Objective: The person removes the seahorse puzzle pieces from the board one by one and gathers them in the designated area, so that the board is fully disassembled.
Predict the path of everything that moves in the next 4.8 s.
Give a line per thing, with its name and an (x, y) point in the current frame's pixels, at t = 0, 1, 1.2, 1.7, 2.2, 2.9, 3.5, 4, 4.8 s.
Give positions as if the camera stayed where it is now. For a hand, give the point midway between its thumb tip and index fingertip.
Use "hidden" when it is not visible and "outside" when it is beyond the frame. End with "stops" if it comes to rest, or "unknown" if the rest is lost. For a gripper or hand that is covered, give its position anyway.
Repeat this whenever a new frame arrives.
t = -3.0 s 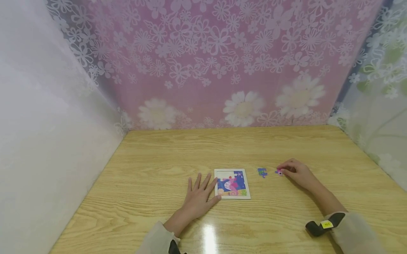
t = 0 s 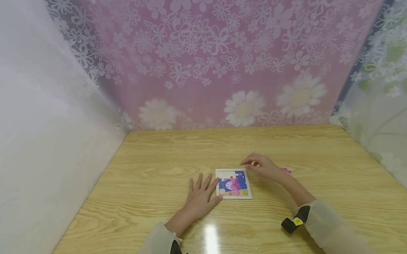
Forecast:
dark blue corner puzzle piece: (240, 174) (240, 175) (240, 175) (239, 175) (240, 173) (240, 173) (255, 168) (268, 167) (287, 167)
right hand: (247, 165) (240, 178) (240, 177) (240, 176) (241, 170) (242, 169) (257, 163) (270, 162) (287, 162)

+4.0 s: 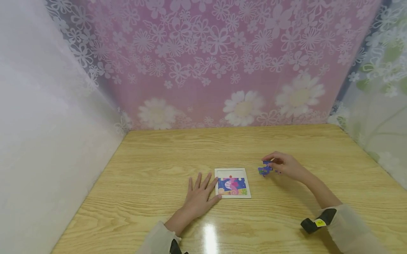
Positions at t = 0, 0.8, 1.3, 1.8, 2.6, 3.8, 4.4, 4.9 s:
dark blue corner puzzle piece: (267, 167) (285, 166) (293, 167) (298, 168) (302, 170) stops
right hand: (269, 161) (286, 162) (294, 161) (300, 162) (304, 165) (304, 167) (304, 167) (307, 161)

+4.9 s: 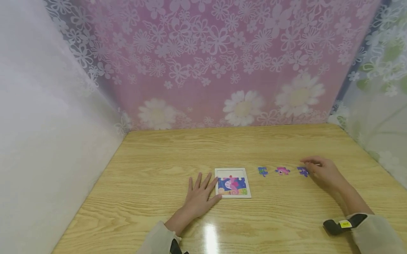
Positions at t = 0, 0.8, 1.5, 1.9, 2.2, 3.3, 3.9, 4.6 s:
right hand: (307, 161) (266, 160) (234, 170) (226, 174) (226, 178) (225, 180) (225, 178) (228, 176)

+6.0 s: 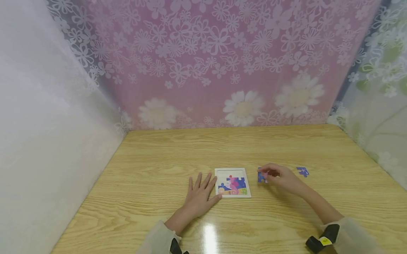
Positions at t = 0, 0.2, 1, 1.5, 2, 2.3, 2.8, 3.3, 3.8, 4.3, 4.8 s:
blue puzzle piece with pale pink tab: (262, 177) (265, 179) (267, 183) stops
right hand: (265, 173) (267, 174) (269, 180) (268, 181) (268, 181) (268, 182) (269, 181) (269, 181) (269, 180) (265, 174) (246, 171)

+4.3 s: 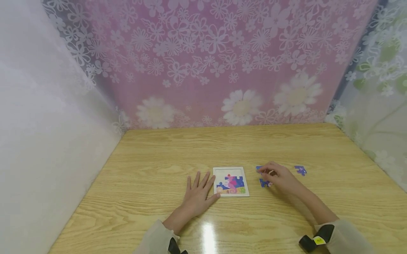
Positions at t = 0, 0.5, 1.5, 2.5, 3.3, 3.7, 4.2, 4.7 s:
pink seahorse body puzzle piece: (231, 181) (231, 181) (231, 181) (231, 180) (231, 179) (231, 179) (231, 178) (245, 175)
right hand: (263, 173) (244, 170) (233, 175) (234, 175) (234, 174) (234, 174) (235, 174) (249, 170)

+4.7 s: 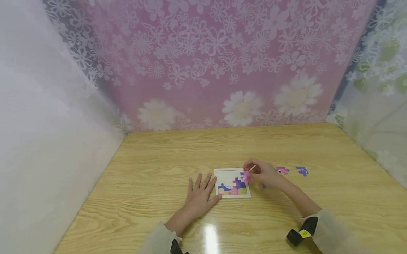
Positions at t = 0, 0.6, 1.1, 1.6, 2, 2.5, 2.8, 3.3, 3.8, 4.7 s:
pink seahorse body puzzle piece: (246, 176) (268, 177) (281, 178) (288, 181) stops
right hand: (251, 171) (270, 172) (284, 172) (290, 173) stops

